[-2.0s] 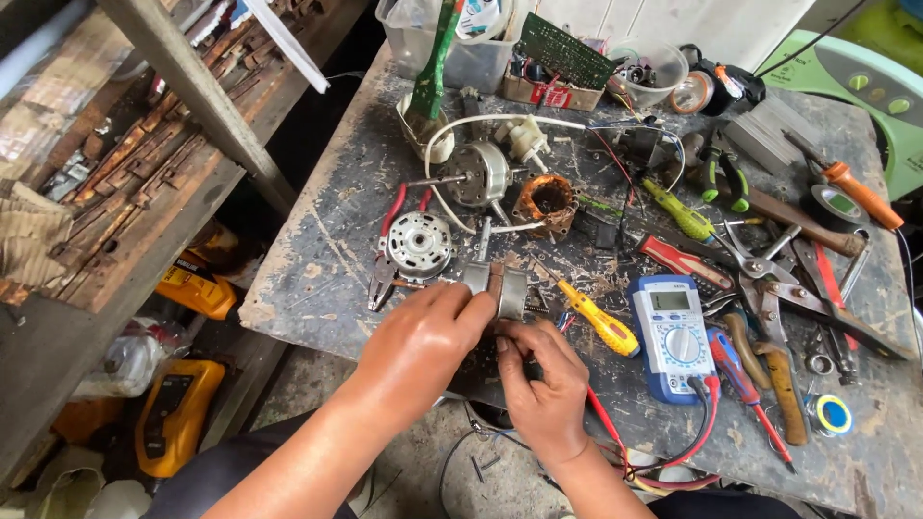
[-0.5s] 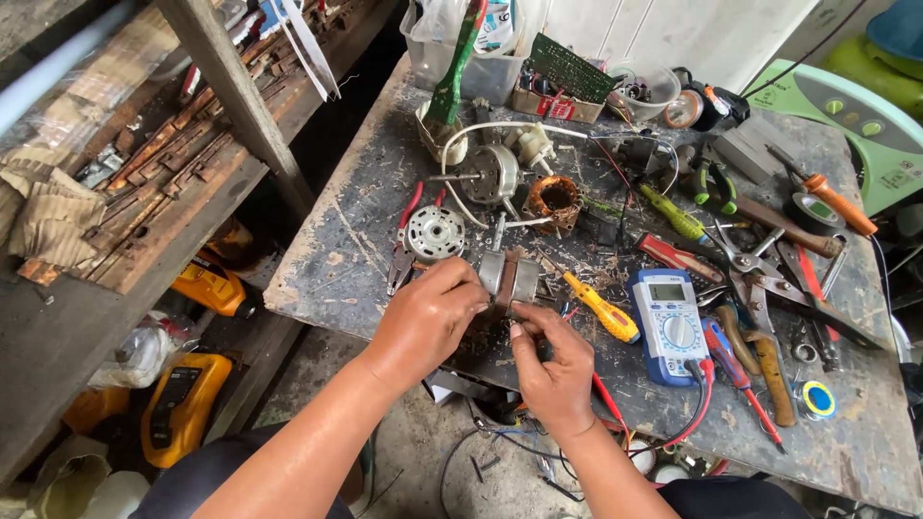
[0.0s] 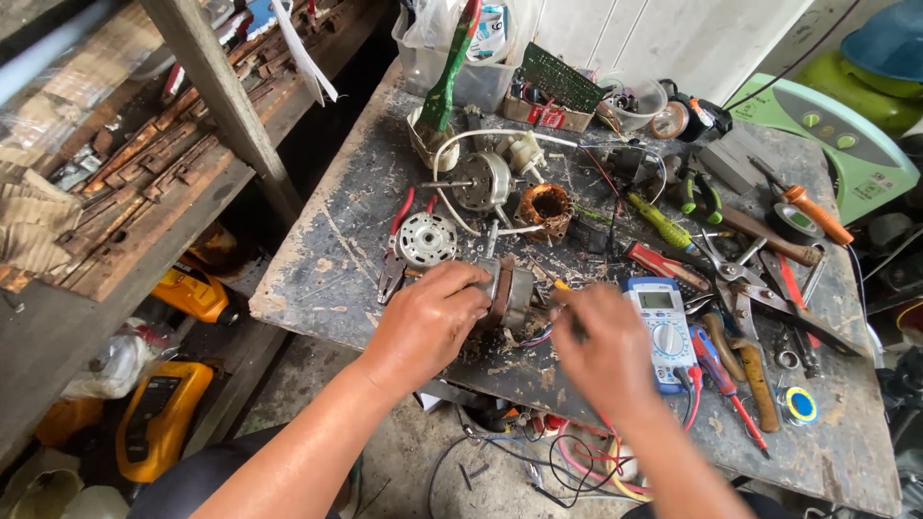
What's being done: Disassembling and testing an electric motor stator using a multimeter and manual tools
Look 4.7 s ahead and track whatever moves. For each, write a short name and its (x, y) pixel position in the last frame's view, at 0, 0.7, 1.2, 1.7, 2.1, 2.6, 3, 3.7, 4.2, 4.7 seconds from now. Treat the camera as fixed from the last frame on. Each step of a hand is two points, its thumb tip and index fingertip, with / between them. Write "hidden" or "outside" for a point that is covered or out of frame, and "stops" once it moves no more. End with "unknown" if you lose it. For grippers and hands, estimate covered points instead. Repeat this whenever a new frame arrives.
yellow-handled screwdriver: (562, 293) (578, 318) (576, 325) (567, 352) (574, 333) (576, 343) (576, 326) (574, 329) (578, 342) (582, 337)
right hand: (555, 315)/(551, 300) (596, 326)/(579, 310) (597, 331)/(580, 318) (578, 373)/(575, 350) (593, 341)/(594, 329) (582, 350)/(582, 335) (583, 340)/(592, 326) (577, 342)/(582, 326) (584, 356)/(584, 349) (591, 341)/(594, 344)

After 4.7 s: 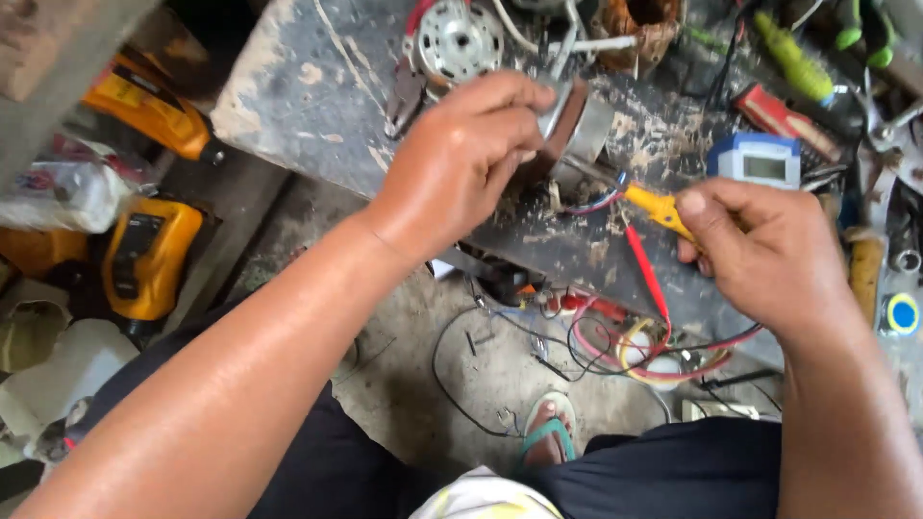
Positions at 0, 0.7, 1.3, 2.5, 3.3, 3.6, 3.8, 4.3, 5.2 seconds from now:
yellow-handled screwdriver: (656, 206) (663, 194) (665, 199) (694, 182) (671, 199) (660, 211) (653, 208) (660, 200) (730, 201)
silver electric motor with rusty band: (565, 128) (559, 137) (563, 129) hidden (545, 161) (534, 157) (525, 155) (553, 167) (555, 158)
right hand: (676, 210)/(676, 215) (667, 218)/(692, 200) (672, 216)/(685, 208) (709, 180)/(717, 188) (676, 216)/(703, 212) (656, 233)/(697, 226) (664, 218)/(679, 225) (660, 218)/(679, 206) (717, 225)/(756, 197)

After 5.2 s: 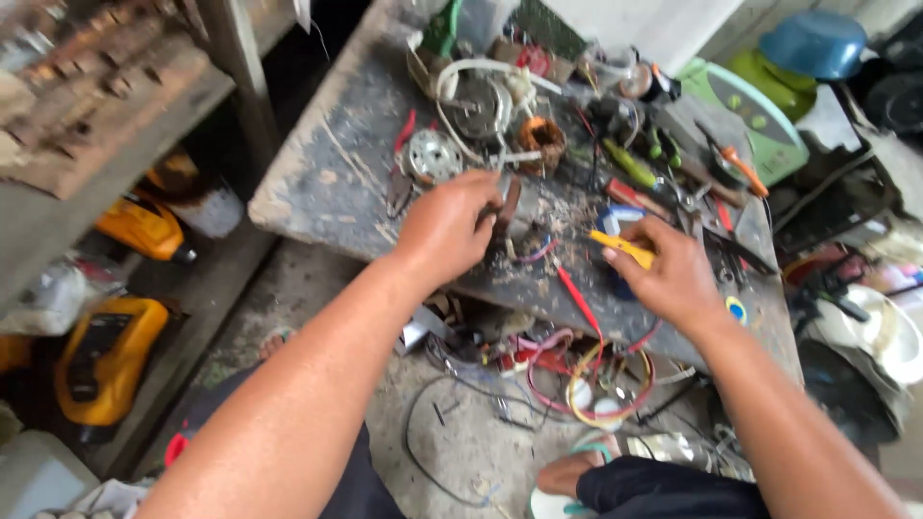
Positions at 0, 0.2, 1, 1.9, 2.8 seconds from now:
yellow-handled screwdriver: (610, 242) (589, 222) (579, 201) stops
left hand: (491, 220)/(497, 209) (491, 208)/(501, 180) (489, 211)/(500, 162) (497, 238)/(511, 168) (504, 251)/(534, 172)
right hand: (607, 256)/(623, 238) (595, 246)/(605, 214) (540, 229)/(545, 229) (540, 231)/(545, 239) (542, 226)/(546, 228)

